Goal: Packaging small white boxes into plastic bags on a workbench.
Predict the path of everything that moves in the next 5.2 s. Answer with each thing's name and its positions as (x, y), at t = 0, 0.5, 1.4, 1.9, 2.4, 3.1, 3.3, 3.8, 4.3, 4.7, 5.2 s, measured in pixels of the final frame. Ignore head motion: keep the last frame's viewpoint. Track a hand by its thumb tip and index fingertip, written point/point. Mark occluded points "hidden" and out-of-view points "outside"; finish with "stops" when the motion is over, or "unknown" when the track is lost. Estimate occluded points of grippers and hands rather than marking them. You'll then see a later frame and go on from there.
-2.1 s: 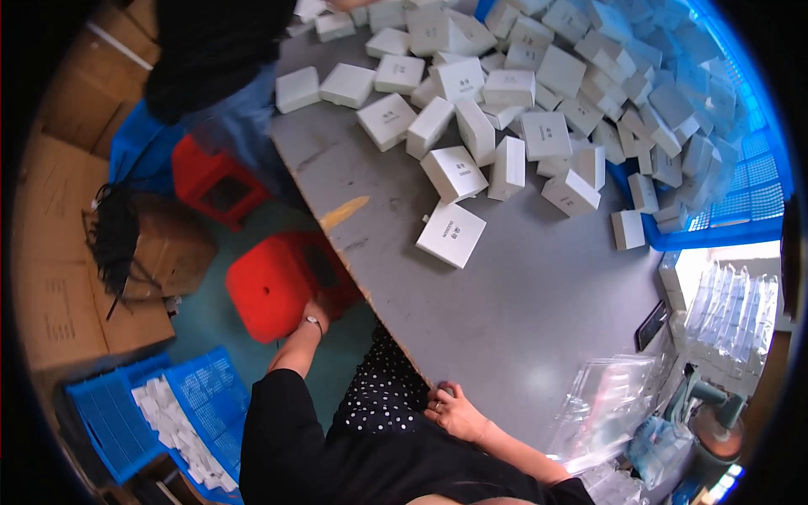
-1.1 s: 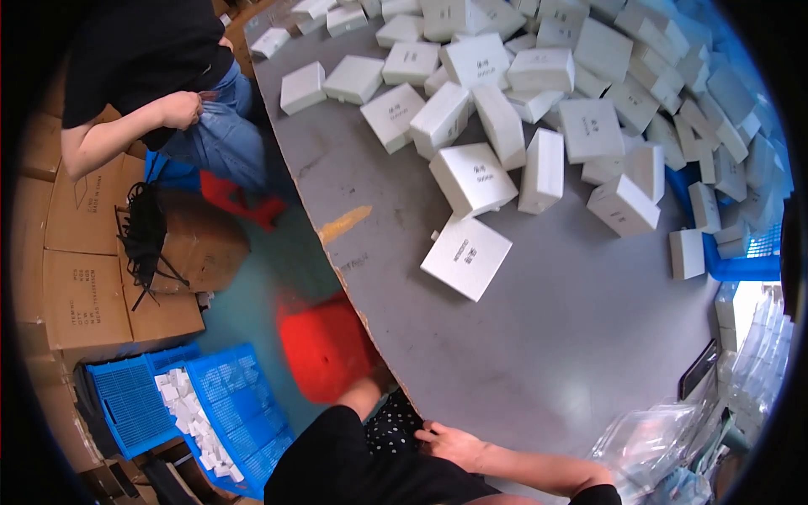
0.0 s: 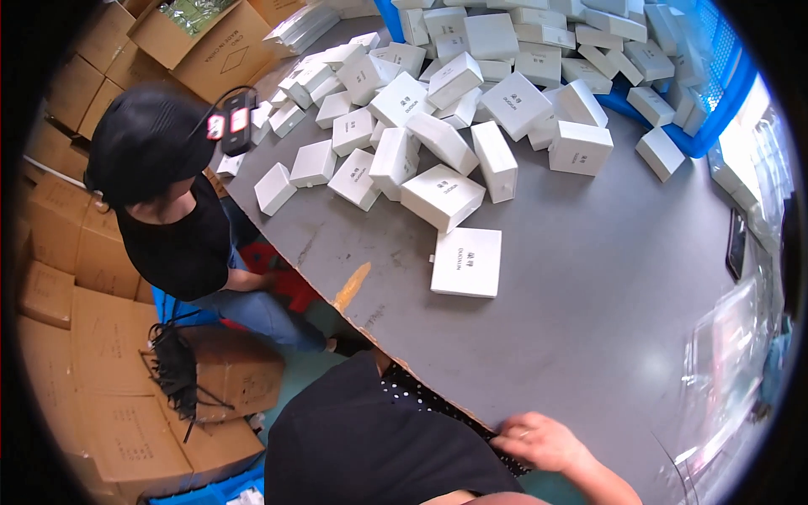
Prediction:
clear plastic bag: (720, 372) (720, 372) (737, 332) (618, 311) (560, 319) (518, 356) stops
small white box: (466, 263) (466, 263) (466, 263) (468, 218) (464, 214) (472, 218) (438, 258) (499, 316) (483, 341) (483, 341) (475, 354)
small white box: (442, 197) (442, 197) (442, 197) (442, 197) (442, 197) (442, 197) (442, 197) (442, 197) (480, 268) (477, 311) (486, 329)
left hand: (383, 300)/(378, 295) (422, 349)/(428, 336) (519, 328)/(529, 289) (512, 286)/(517, 251) (506, 332)/(528, 307) (467, 246)/(474, 193) (439, 285)/(450, 232) (452, 246)/(470, 223) (464, 306)/(470, 224) (467, 339)/(476, 260) (475, 331)/(471, 271)
right hand: (512, 451)/(500, 443) (519, 400)/(529, 387) (716, 372)/(727, 367) (625, 321)/(625, 302) (584, 355)/(593, 336) (582, 365)/(586, 348) (548, 365)/(548, 350) (497, 354)/(529, 304) (478, 348)/(537, 301) (474, 352)/(509, 328) (475, 350)/(508, 318)

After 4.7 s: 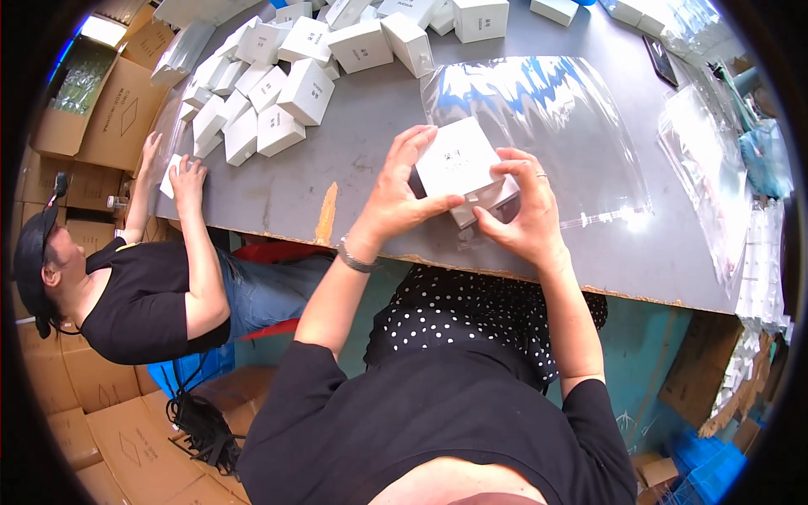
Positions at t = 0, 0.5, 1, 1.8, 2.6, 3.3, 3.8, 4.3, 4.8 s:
clear plastic bag: (545, 136) (545, 136) (545, 136) (508, 165) (525, 183) (547, 167) (513, 177) (510, 164) (530, 158)
small white box: (487, 202) (479, 207) (633, 177) (673, 221) (673, 221) (673, 221) (556, 280) (525, 160) (566, 139)
small white box: (457, 160) (473, 173) (649, 164) (687, 218) (687, 218) (693, 221) (591, 264) (546, 143) (577, 126)
left hand: (462, 203)/(432, 128) (464, 192)/(432, 146) (442, 200)/(437, 159) (479, 203)/(467, 191) (479, 207)/(501, 202) (462, 215)/(522, 181) (476, 217)/(523, 166) (488, 243)/(538, 225) (434, 192)/(437, 176)
right hand: (474, 217)/(494, 173) (474, 215)/(489, 160) (630, 189)/(669, 162) (514, 272)/(516, 242) (504, 245)/(501, 218) (662, 211)/(695, 207) (570, 311)/(602, 249) (525, 174)/(545, 134) (532, 140)/(566, 104)

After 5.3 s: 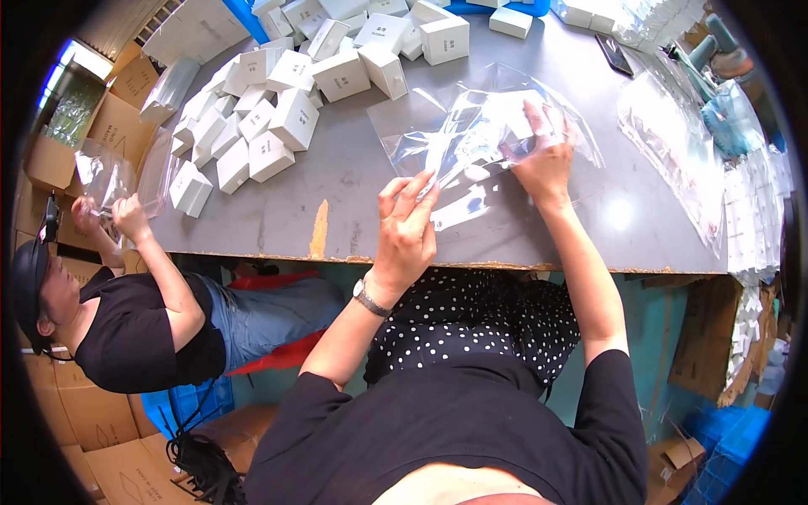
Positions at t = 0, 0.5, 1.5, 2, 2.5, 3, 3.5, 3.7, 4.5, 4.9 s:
clear plastic bag: (482, 141) (474, 137) (485, 167) (477, 166) (468, 181) (468, 181) (468, 181) (468, 181) (477, 165) (465, 160)
small white box: (511, 134) (470, 129) (495, 106) (498, 99) stops
small white box: (515, 114) (475, 109) (502, 93) (507, 86) stops
small white box: (293, 119) (293, 119) (293, 119) (293, 119) (293, 119) (312, 202) (325, 181) (367, 183) (577, 257) (457, 158)
small white box: (383, 69) (383, 69) (383, 69) (383, 69) (383, 69) (389, 114) (342, 135) (400, 134) (603, 239) (476, 138)
left hand: (427, 214)/(447, 194) (436, 226)/(454, 180) (457, 274)/(483, 230) (461, 276)/(490, 238) (295, 133)/(265, 126) (325, 242)/(301, 206) (364, 208)/(289, 116) (418, 217)/(327, 97) (485, 216)/(487, 190) (512, 195)/(516, 177)
right hand: (504, 141)/(526, 102) (469, 147)/(485, 101) (503, 132)/(500, 99) (509, 157)/(495, 125) (414, 82)/(413, 54) (416, 135)/(396, 106) (386, 171)/(348, 115) (454, 190)/(411, 115) (603, 286)/(615, 228) (478, 187)/(493, 127)

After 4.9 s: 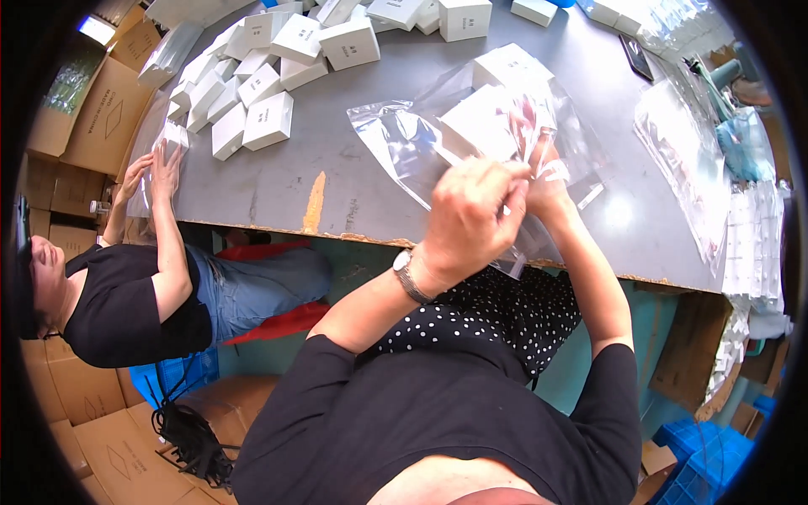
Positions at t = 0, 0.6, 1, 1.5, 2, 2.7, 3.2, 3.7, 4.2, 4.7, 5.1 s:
clear plastic bag: (473, 145) (492, 133) (477, 149) (477, 149) (477, 149) (477, 149) (498, 149) (480, 135) (477, 138) (483, 140) (489, 133)
small white box: (465, 141) (459, 105) (447, 104) hidden hidden hidden hidden hidden hidden hidden hidden
small white box: (485, 122) (479, 86) stops
small white box: (268, 120) (268, 120) (262, 128) (261, 199) (268, 194) (361, 158) (602, 264) (504, 197) (467, 188) (432, 159) (432, 159)
small white box: (350, 43) (350, 43) (350, 43) (333, 105) (324, 155) (402, 81) (616, 249) (510, 176) (474, 158) (449, 133) (449, 133)
left hand: (519, 187)/(526, 169) (528, 227)/(534, 202) (280, 139)/(244, 125) (240, 216)/(261, 187) (234, 217)/(270, 178) (464, 183)/(348, 94) (451, 219)/(459, 188) (441, 223)/(467, 206) (441, 220)/(463, 179) (447, 223)/(465, 181) (438, 225)/(467, 188)
right hand: (482, 172)/(503, 112) (477, 157)/(470, 131) (547, 299)/(528, 276) (340, 97)/(362, 83) (367, 145)/(306, 141) (414, 191)/(436, 55) (594, 284)/(631, 250) (511, 221)/(519, 165) (480, 208)/(486, 142) (485, 194)/(511, 151) (455, 194)/(464, 186)

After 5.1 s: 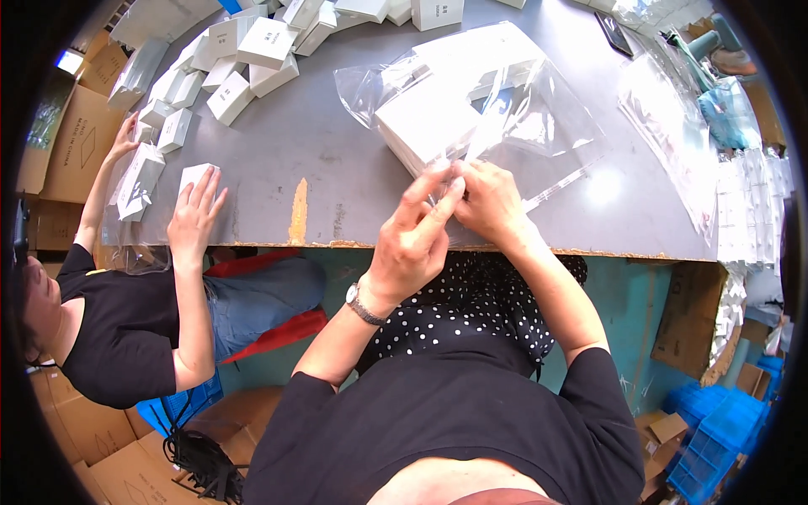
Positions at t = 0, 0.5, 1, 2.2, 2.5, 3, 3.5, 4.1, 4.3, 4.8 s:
clear plastic bag: (473, 120) (467, 115) (460, 112) (445, 110) (439, 101) (440, 101) (444, 100) (494, 104) (464, 96) (438, 99)
small white box: (414, 149) (410, 151) (408, 149) (384, 142) (382, 134) (382, 140) (402, 156) hidden hidden hidden
small white box: (428, 121) (424, 123) (425, 124) (394, 113) (393, 106) (393, 110) (407, 121) (459, 118) (381, 135) (352, 128)
left hand: (429, 221)/(458, 180) (434, 226)/(465, 184) (428, 219)/(448, 172) (418, 217)/(418, 169) (426, 216)/(423, 166) (440, 220)/(446, 178) (363, 102)/(356, 76) (438, 135)/(399, 109) (491, 220)/(441, 169) (394, 192)/(382, 181)
right hand: (443, 187)/(452, 177) (454, 149)/(454, 116) (436, 171)/(454, 102) (405, 172)/(435, 136) (392, 163)/(440, 106) (401, 166)/(441, 103) (437, 177)/(463, 110) (501, 166)/(508, 125) (443, 179)/(432, 163) (408, 153)/(385, 140)

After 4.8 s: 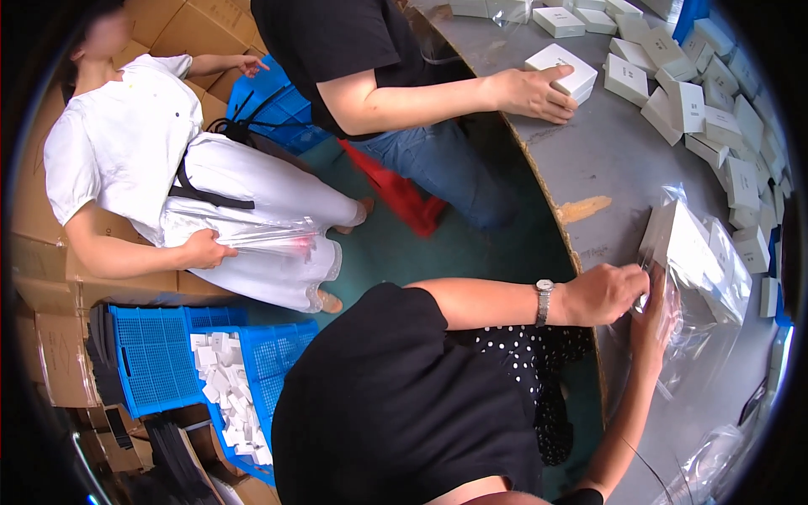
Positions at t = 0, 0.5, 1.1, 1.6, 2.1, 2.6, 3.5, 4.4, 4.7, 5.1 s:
clear plastic bag: (692, 288) (688, 272) (682, 322) stops
small white box: (672, 240) (675, 204) (682, 271) stops
small white box: (687, 106) (687, 106) (680, 100) (660, 104) (704, 395) (655, 431) (645, 476) (635, 461) (656, 448) (646, 451)
small white box: (663, 116) (663, 116) (663, 116) (663, 116) (663, 116) (639, 152) (626, 436) (655, 444) (649, 429) (639, 434)
left hand: (631, 293)/(640, 282) (627, 294)/(632, 290) (676, 118)/(650, 74) (650, 106)/(647, 105) (686, 398)/(690, 377) (651, 160)/(646, 120) (651, 438)/(647, 428) (611, 431)/(675, 420) (629, 425)/(683, 414) (646, 366)/(663, 381)
right hand: (652, 284)/(656, 259) (658, 261)/(662, 239) (619, 411)/(630, 396) (623, 428)/(628, 423) (663, 387)/(727, 399) (630, 434)/(667, 434) (612, 502)/(659, 469) (605, 469)/(643, 471) (623, 453)/(657, 449) (614, 448)/(646, 454)

